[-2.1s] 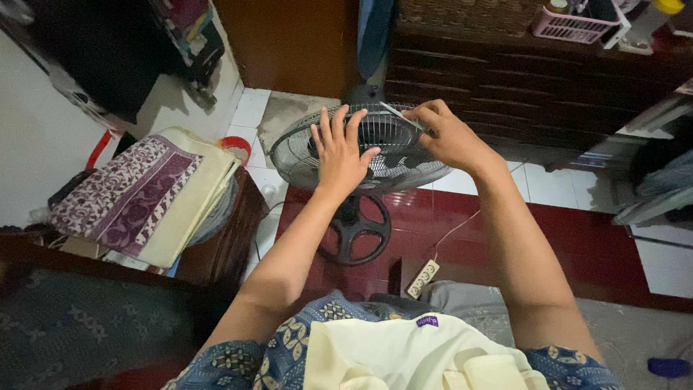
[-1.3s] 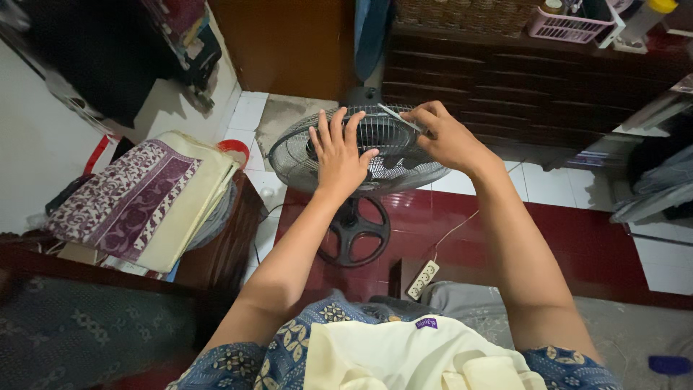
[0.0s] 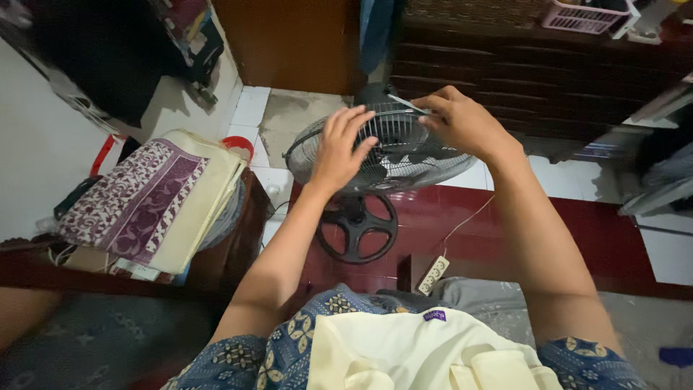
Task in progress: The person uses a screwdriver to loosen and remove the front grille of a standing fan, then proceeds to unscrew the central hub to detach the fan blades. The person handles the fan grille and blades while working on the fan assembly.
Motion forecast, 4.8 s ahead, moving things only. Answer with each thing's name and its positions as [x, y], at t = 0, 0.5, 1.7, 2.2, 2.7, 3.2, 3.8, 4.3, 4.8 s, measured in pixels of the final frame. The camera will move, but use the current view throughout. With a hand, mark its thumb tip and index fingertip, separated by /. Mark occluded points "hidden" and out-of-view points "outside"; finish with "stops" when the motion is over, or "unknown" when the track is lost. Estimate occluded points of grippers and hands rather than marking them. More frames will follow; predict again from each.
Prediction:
screwdriver: [427, 113] [425, 109] [434, 113] [475, 109] [475, 109] [480, 142] [490, 141] [493, 151] [509, 142]
left hand: [376, 142]/[369, 114] [284, 148]/[291, 156] [284, 140]/[289, 153] [275, 139]/[285, 143] [277, 144]/[281, 148] [431, 119]/[423, 86] [433, 114]/[416, 95] stops
right hand: [420, 123]/[416, 104] [415, 122]/[417, 103] [419, 117]/[422, 101] [465, 101]/[466, 107] [468, 97]/[469, 106] [471, 130]/[468, 136] [476, 130]/[474, 138] [484, 132]/[478, 150] [484, 131]/[486, 146]

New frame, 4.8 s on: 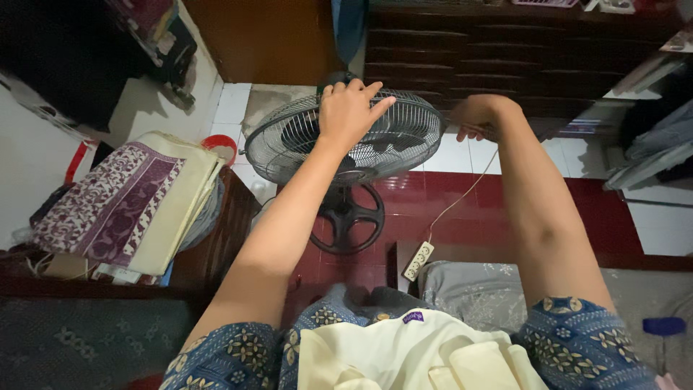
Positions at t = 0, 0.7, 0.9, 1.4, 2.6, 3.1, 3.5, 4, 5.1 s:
screwdriver: [476, 126] [462, 149] [451, 140] [444, 132] [445, 140] [443, 136] [446, 138] [444, 148] [445, 142]
left hand: [392, 102]/[377, 86] [392, 102]/[377, 83] [389, 103]/[374, 86] [386, 104]/[370, 87] [385, 101]/[371, 85] [384, 101]/[371, 85] [383, 102]/[369, 84] [394, 150]/[406, 97] [391, 148]/[402, 98]
right hand: [451, 116]/[455, 131] [453, 136]/[446, 127] [450, 123]/[444, 129] [444, 122]/[439, 127] [446, 132]/[441, 129] [441, 129]/[440, 131] [443, 128]/[442, 131] [440, 134]/[437, 130] [434, 134]/[434, 133]

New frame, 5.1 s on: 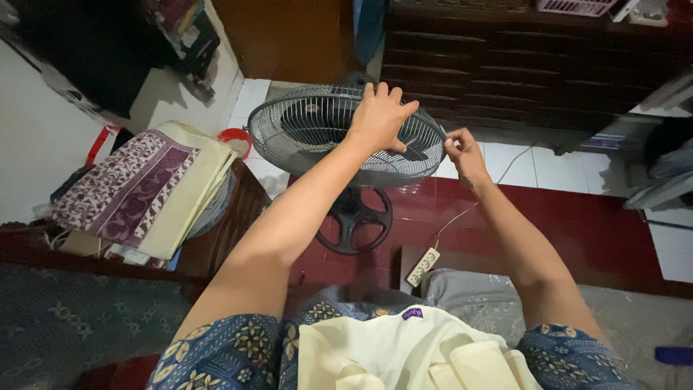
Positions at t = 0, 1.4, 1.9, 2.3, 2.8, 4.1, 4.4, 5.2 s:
screwdriver: [456, 149] [471, 153] [496, 120] [496, 129] [478, 157] [470, 162] stops
left hand: [399, 152]/[413, 103] [401, 152]/[413, 102] [403, 151]/[414, 104] [410, 151]/[418, 106] [409, 150]/[418, 105] [247, 133]/[254, 134] [246, 135]/[254, 132] [246, 140]/[253, 148]
right hand: [444, 141]/[445, 140] [462, 141]/[460, 144] [460, 131]/[465, 134] [457, 138]/[465, 143] [456, 136]/[452, 153] [458, 139]/[453, 150] [460, 142]/[460, 152] [461, 142]/[465, 151]

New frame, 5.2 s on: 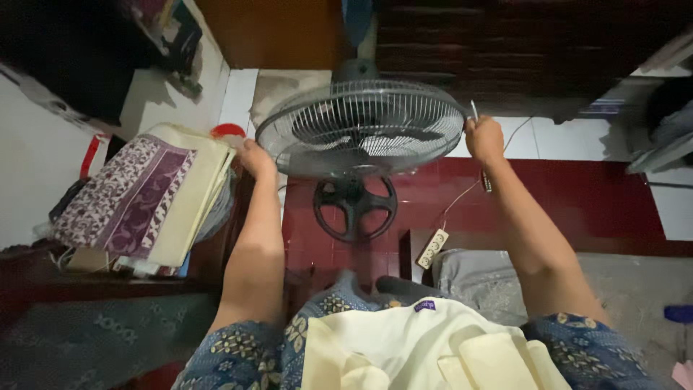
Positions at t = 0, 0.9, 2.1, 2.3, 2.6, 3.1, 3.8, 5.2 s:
screwdriver: [481, 144] [482, 149] [461, 157] [467, 154] [473, 146] [475, 147] [474, 152] [466, 157]
black standing fan: [357, 119] [358, 120] [358, 124] [358, 123] [361, 120] [361, 125] [363, 124] [367, 135]
left hand: [246, 139]/[254, 146] [241, 128]/[253, 145] [240, 127]/[253, 141] [241, 126]/[253, 138] [253, 124]/[265, 135] [261, 129]/[260, 152] [263, 135]/[261, 134] [373, 88]/[364, 74]
right hand: [468, 123]/[473, 132] [465, 123]/[468, 117] [470, 126]/[467, 129] [474, 124]/[472, 126] [480, 120]/[474, 120] [476, 122]/[474, 122] [474, 120]/[470, 128] [464, 133]/[469, 132]

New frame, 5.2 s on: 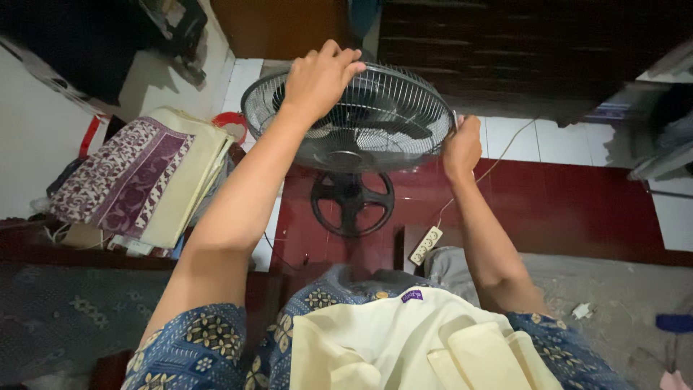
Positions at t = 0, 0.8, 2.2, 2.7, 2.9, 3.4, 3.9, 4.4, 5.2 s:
screwdriver: [459, 146] [455, 147] [474, 155] [494, 143] [497, 142] [502, 157] [512, 209] [484, 211] [459, 221]
round wire front fan grille: [349, 130] [343, 130] [369, 136] [384, 136] [389, 147] [406, 161] [407, 187] [425, 187] [420, 201]
left hand: [363, 68]/[356, 54] [245, 134]/[244, 130] [274, 142]/[277, 144] [285, 152]/[289, 152] [283, 158]/[304, 159] [325, 185]/[332, 184] [333, 201]/[337, 193] [367, 182]/[362, 168] [379, 189]/[380, 181]
right hand: [458, 121]/[463, 121] [456, 133]/[459, 131] [479, 127]/[480, 125] [500, 109]/[496, 111] [505, 106]/[498, 110] [518, 119]/[509, 124] [505, 169]/[499, 182] [482, 181]/[490, 185] [458, 194]/[479, 195]

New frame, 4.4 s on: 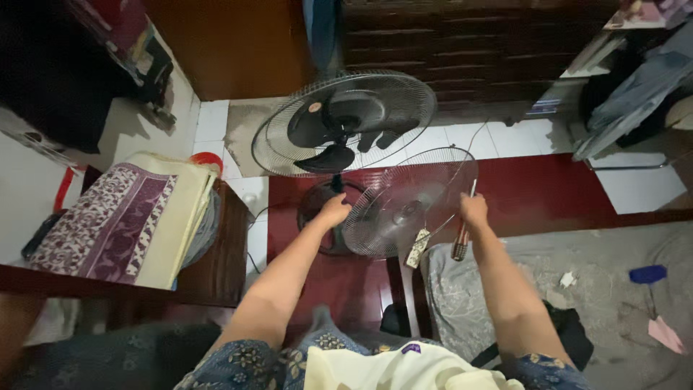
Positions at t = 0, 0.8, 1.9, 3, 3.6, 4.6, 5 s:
screwdriver: [467, 219] [444, 231] [407, 247] [411, 253] [419, 260] [347, 169] [360, 160]
round wire front fan grille: [409, 204] [406, 217] [387, 230] [381, 240] [380, 244] [369, 243] [369, 243]
left hand: [351, 205]/[344, 192] [363, 210]/[363, 202] [365, 234]/[367, 227] [357, 236]/[359, 231] [357, 240]/[358, 232] [342, 171]/[354, 179] [345, 166]/[355, 171]
right hand: [461, 190]/[468, 193] [440, 204]/[459, 203] [406, 227]/[421, 223] [407, 240]/[411, 240] [415, 242]/[415, 246] [339, 163]/[343, 162] [353, 155]/[357, 157]

